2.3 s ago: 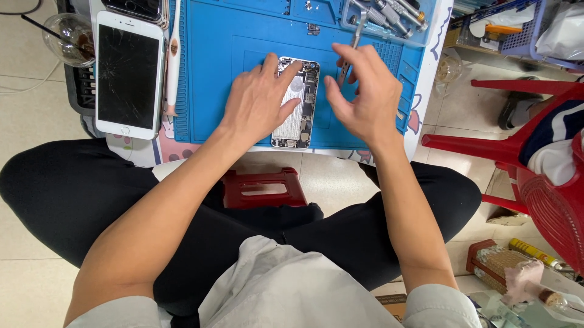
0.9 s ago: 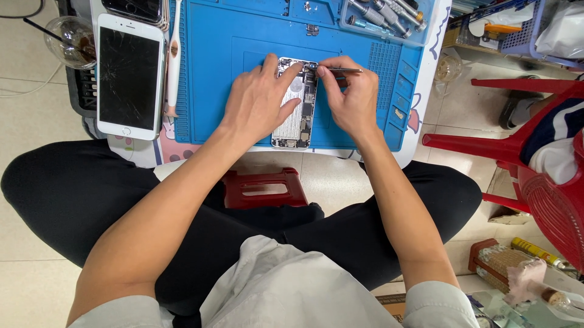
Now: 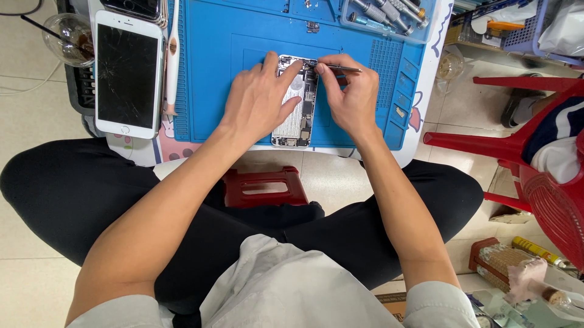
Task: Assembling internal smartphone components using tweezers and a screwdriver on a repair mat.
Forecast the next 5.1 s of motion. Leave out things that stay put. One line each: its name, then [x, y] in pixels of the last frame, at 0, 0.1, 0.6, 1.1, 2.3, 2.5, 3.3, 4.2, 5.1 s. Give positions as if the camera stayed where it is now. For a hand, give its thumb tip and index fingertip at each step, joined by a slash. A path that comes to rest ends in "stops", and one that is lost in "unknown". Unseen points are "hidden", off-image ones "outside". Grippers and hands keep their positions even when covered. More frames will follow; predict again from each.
curved metal tweezers: [338, 68] [337, 69] [335, 68] [334, 69] [321, 37] [320, 37] [335, 73] [369, 108] [360, 117]
left hand: [298, 97]/[296, 64] [298, 97]/[296, 63] [298, 98]/[296, 63] [299, 100]/[297, 64] [299, 101]/[293, 63] [299, 102]/[293, 63] [295, 63]/[298, 61] [305, 80]/[312, 77] [317, 88]/[324, 83]
right hand: [321, 65]/[318, 64] [321, 65]/[318, 64] [320, 64]/[317, 62] [321, 65]/[317, 62] [307, 32]/[306, 27] [306, 32]/[305, 28] [316, 64]/[312, 61] [351, 97]/[352, 93] [338, 102]/[338, 99]

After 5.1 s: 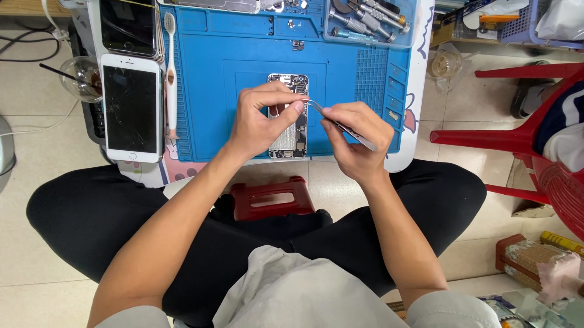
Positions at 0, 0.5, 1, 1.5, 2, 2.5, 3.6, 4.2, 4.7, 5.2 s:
curved metal tweezers: [344, 127] [343, 128] [343, 125] [339, 125] [339, 99] [323, 94] [318, 94] [318, 94] [337, 104] [350, 122]
left hand: [303, 103]/[309, 98] [304, 103]/[311, 102] [303, 108]/[306, 103] [299, 106]/[304, 104] [288, 96]/[286, 88] [287, 104]/[287, 87] [289, 101]/[287, 81] [289, 102]/[287, 81] [287, 105]/[287, 86] [287, 105]/[287, 86]
right hand: [322, 114]/[321, 112] [321, 114]/[320, 114] [321, 113]/[320, 113] [319, 115]/[316, 114] [323, 93]/[322, 89] [309, 87]/[308, 85] [309, 88]/[307, 86] [310, 87]/[308, 85] [334, 91]/[328, 90] [362, 114]/[353, 107]

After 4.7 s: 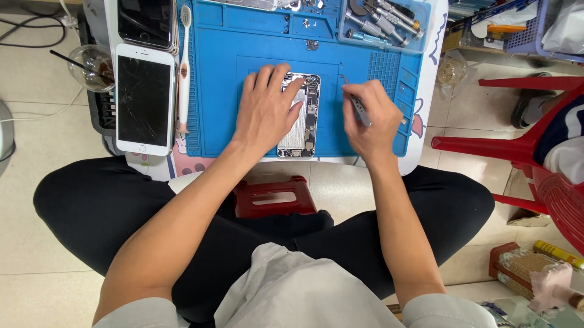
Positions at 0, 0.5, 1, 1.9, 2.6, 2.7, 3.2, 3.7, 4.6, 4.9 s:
curved metal tweezers: [357, 103] [364, 123] [360, 133] stops
silver precision screwdriver: hidden hidden hidden [407, 20] [348, 73] [345, 68] [332, 67] [329, 69] [322, 69] [310, 60]
right hand: [346, 91]/[341, 89] [372, 115]/[363, 108] [406, 54]/[407, 48] [412, 24]/[414, 18] [337, 80]/[339, 71] [337, 76]/[339, 70] [323, 69]/[325, 64] [319, 71]/[321, 68] [311, 69]/[313, 48] [316, 62]/[310, 54]

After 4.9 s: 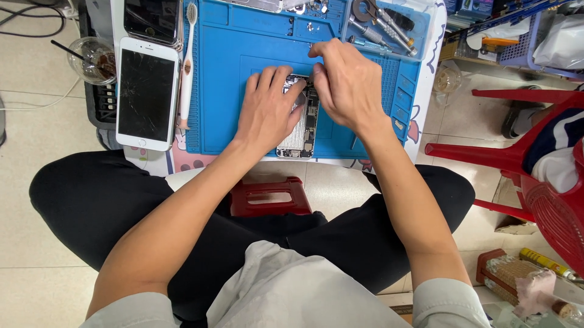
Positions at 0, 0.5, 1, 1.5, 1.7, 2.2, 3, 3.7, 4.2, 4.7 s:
curved metal tweezers: [355, 139] [355, 139] [355, 139] [355, 139] [355, 139] [355, 139] [355, 139] [355, 139] [355, 139] [365, 122]
silver precision screwdriver: [314, 62] hidden hidden hidden hidden hidden hidden [398, 30] [390, 35] hidden
right hand: [320, 64]/[314, 56] [318, 60]/[312, 57] [312, 59]/[312, 51] [324, 61]/[314, 47] [318, 58]/[313, 51] [317, 60]/[313, 54] [321, 67]/[317, 49] [410, 37]/[406, 25] [405, 43]/[399, 35] [361, 114]/[369, 126]

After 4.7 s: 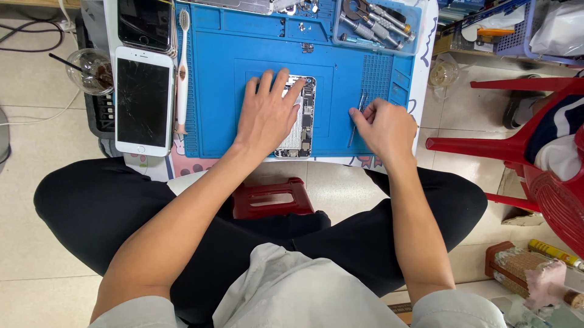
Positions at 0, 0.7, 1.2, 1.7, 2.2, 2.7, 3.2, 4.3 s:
curved metal tweezers: [357, 118] [330, 94] [328, 94] [326, 95] stops
right hand: [357, 112]/[365, 123] [323, 89]/[319, 85] [319, 87]/[315, 84] [319, 89]/[315, 86] [318, 91]/[314, 86] [317, 94]/[314, 85] [317, 94]/[314, 85] [318, 89]/[314, 84]

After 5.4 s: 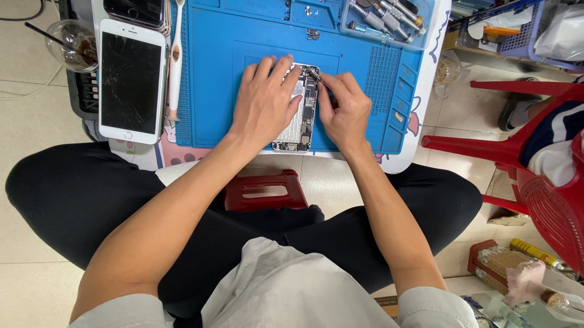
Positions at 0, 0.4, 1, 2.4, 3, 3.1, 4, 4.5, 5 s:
opened smartphone chassis: [296, 108] [296, 108] [296, 108] [296, 108] [312, 113] [305, 110] [298, 58] [318, 85] [318, 81]
curved metal tweezers: [328, 89] [328, 90] [327, 91] [320, 137] [346, 130] [338, 134] [344, 112] [357, 115] [356, 115]
left hand: [300, 95]/[297, 66] [301, 94]/[297, 66] [300, 94]/[297, 66] [277, 117]/[285, 99] [294, 114]/[301, 70] [298, 116]/[313, 91] [289, 76]/[296, 72] [308, 94]/[297, 104] [306, 91]/[301, 101]
right hand: [322, 83]/[318, 75] [322, 82]/[318, 75] [322, 83]/[318, 74] [306, 140]/[314, 144] [339, 111]/[336, 109] [341, 106]/[332, 110] [314, 105]/[314, 107] [323, 102]/[326, 109] [321, 104]/[325, 110]

